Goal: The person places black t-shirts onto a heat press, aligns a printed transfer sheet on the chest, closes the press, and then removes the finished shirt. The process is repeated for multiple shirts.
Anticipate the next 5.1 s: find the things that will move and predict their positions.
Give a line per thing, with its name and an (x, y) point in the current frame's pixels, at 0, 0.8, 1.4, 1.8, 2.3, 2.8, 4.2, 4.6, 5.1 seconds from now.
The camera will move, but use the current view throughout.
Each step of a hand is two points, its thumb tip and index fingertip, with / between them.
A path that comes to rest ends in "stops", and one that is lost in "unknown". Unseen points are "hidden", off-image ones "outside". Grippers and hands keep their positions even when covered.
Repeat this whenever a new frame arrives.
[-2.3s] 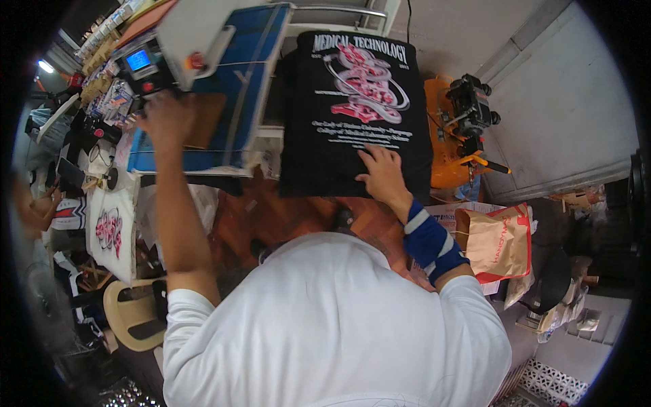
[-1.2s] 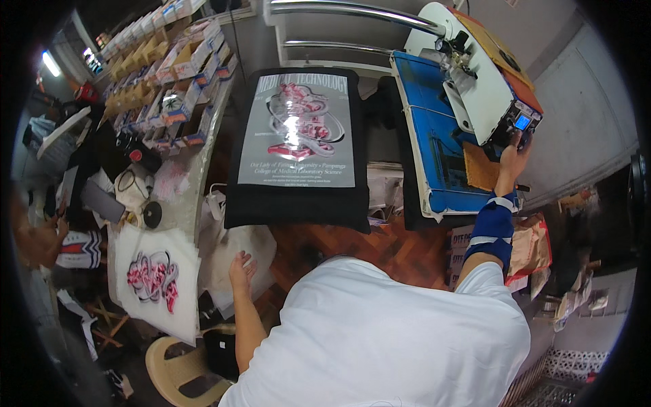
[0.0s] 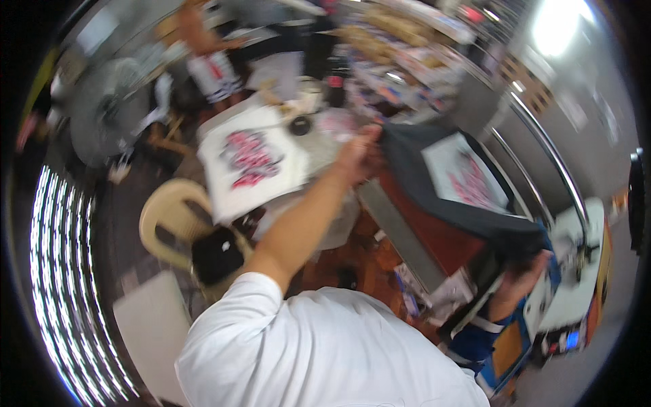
black t-shirt with transfer film: (458, 188) (108, 329) (163, 336) (163, 336) (163, 336) (163, 336) (163, 336) (163, 336) hidden
plain black t-shirt: (217, 254) (217, 254) (217, 254) (217, 254) (217, 254) (224, 254) (325, 304) (334, 279) (376, 276)
beige paper insert sheet: hidden hidden hidden hidden hidden hidden (317, 272) (304, 205) (312, 198)
right hand: (542, 260)/(538, 247) (102, 237)/(101, 236) (255, 303)/(257, 295) (344, 269)/(349, 265) (356, 294)/(358, 292) (357, 323)/(360, 321) (373, 316)/(374, 312) (361, 305)/(368, 303) (402, 293)/(406, 297)

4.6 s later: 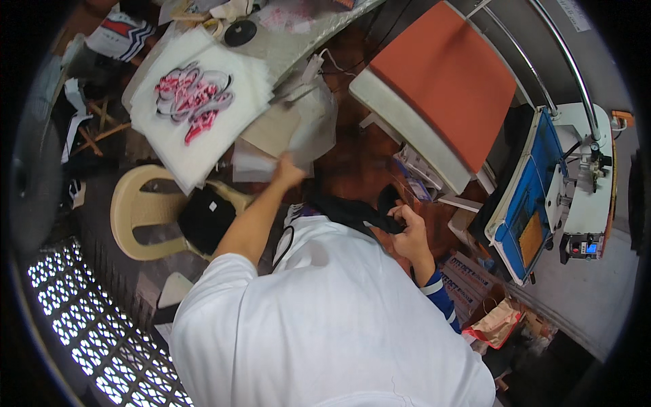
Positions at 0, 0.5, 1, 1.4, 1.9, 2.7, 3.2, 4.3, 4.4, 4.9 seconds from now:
plain black t-shirt: (353, 212) (395, 190) (406, 186) (409, 176) (408, 141) (477, 54) (430, 87) (436, 85) (436, 86) (433, 91)
beige paper insert sheet: (273, 130) (279, 117) (279, 117) hidden hidden hidden hidden hidden hidden hidden
left hand: (303, 179)/(301, 161) (365, 184)/(369, 174) (339, 143)/(336, 126) (303, 106)/(314, 99) (310, 59)/(318, 55) outside outside (323, 59)/(324, 62) (325, 58)/(326, 61) (313, 91)/(312, 94)
right hand: (389, 224)/(397, 221) (432, 200)/(437, 204) (452, 223)/(467, 225) (474, 231)/(475, 222) (485, 211)/(485, 202) (585, 167)/(583, 166) (522, 97)/(519, 99) (478, 188)/(469, 188) (476, 190)/(468, 189) (453, 194)/(454, 192)

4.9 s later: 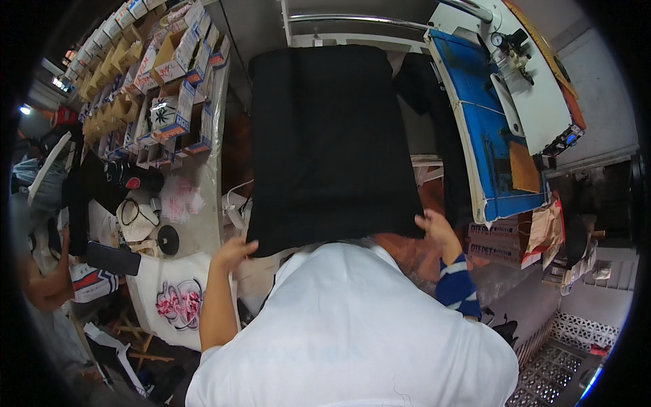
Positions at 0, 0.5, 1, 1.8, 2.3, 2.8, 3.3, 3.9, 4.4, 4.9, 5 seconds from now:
plain black t-shirt: (332, 151) (333, 23) hidden hidden outside (336, 119) (331, 147) (330, 149) (329, 141) (327, 135) (326, 128)
left hand: (254, 239)/(255, 239) (131, 63)/(121, 50) unknown
right hand: (418, 213)/(418, 207) (513, 38)/(511, 47) unknown

